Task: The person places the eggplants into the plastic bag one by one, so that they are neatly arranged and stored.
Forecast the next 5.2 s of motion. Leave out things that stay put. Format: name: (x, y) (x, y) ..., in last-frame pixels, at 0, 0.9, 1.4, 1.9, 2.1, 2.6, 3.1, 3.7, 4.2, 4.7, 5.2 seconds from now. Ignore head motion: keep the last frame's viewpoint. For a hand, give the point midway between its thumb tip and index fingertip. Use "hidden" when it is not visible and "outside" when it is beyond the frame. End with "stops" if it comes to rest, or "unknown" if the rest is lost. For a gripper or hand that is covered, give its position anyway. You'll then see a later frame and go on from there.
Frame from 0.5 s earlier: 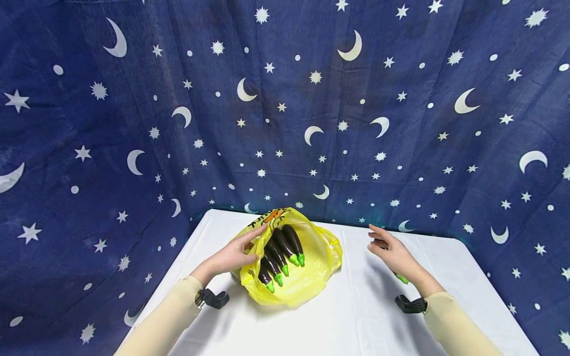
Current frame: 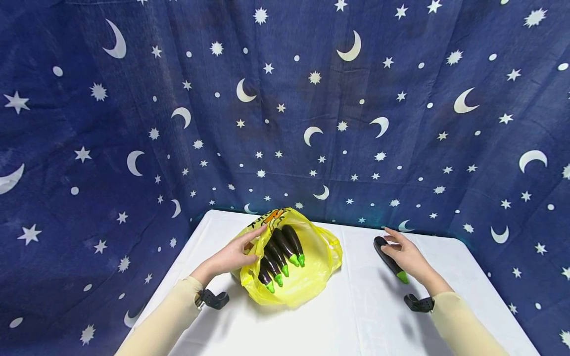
right hand: (386, 237) (396, 248) (399, 250) (402, 252) (399, 252) (397, 253) stops

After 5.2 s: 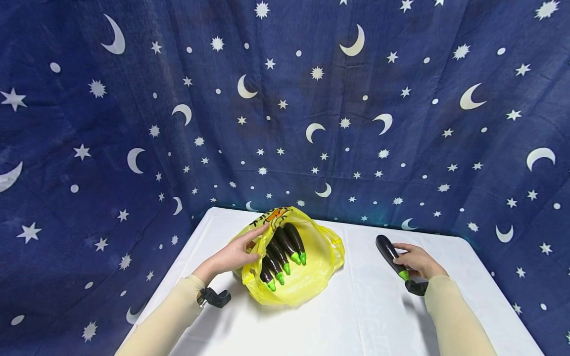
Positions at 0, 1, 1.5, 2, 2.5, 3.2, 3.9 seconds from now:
dark purple eggplant with green stem: (391, 256) (386, 246) (372, 237) (356, 235) (340, 242) (317, 254) (301, 250)
right hand: (398, 255) (391, 244) (378, 236) (365, 234) (347, 241) (321, 253) (303, 249)

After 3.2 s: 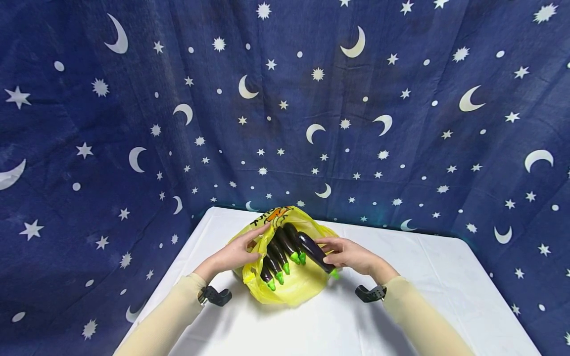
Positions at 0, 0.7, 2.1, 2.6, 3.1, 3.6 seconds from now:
dark purple eggplant with green stem: (317, 254) (301, 250) (308, 241) stops
right hand: (321, 253) (303, 249) (313, 240) (313, 241) (313, 241) (317, 247)

